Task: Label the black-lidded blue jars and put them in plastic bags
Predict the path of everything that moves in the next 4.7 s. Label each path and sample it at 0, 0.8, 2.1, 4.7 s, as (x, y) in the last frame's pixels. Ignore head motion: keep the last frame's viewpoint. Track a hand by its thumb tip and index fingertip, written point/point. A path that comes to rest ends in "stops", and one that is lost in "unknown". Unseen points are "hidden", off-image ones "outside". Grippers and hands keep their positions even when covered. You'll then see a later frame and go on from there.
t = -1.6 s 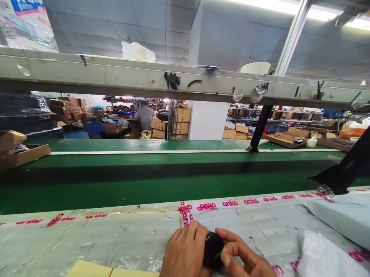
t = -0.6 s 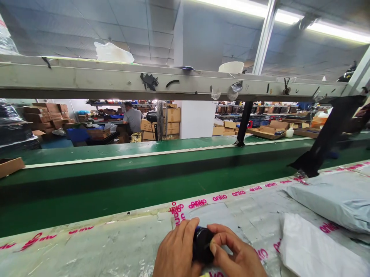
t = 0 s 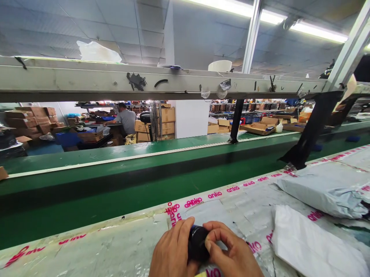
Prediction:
right hand: (208, 242)/(208, 251) (209, 241)/(207, 248) (208, 237)/(205, 241) (201, 230)/(198, 227)

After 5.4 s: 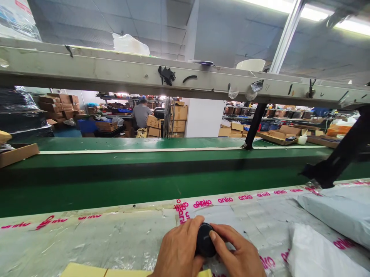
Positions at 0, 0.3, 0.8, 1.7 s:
blue jar with black lid: (205, 240) (206, 240) (205, 238) (199, 232)
left hand: (195, 255)/(204, 221) (191, 255)/(202, 220) (194, 255)/(202, 220) (193, 252)/(193, 207)
right hand: (211, 232)/(205, 228) (214, 228)/(206, 226) (215, 227)/(206, 225) (210, 241)/(207, 218)

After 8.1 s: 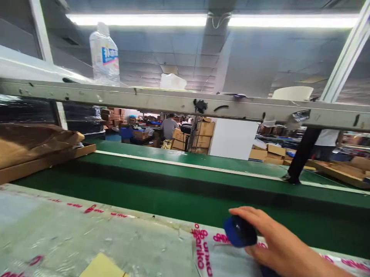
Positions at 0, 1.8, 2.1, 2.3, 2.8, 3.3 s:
blue jar with black lid: (240, 231) (197, 256) (197, 256) (197, 256) (198, 260) (183, 259)
yellow label sheet: hidden hidden hidden hidden (144, 275) (128, 264)

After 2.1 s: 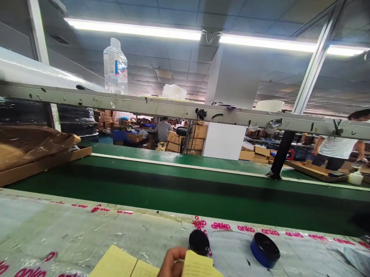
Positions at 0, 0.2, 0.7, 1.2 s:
blue jar with black lid: (199, 244) (199, 244) (200, 249) (186, 249)
yellow label sheet: hidden hidden (161, 252) (145, 248)

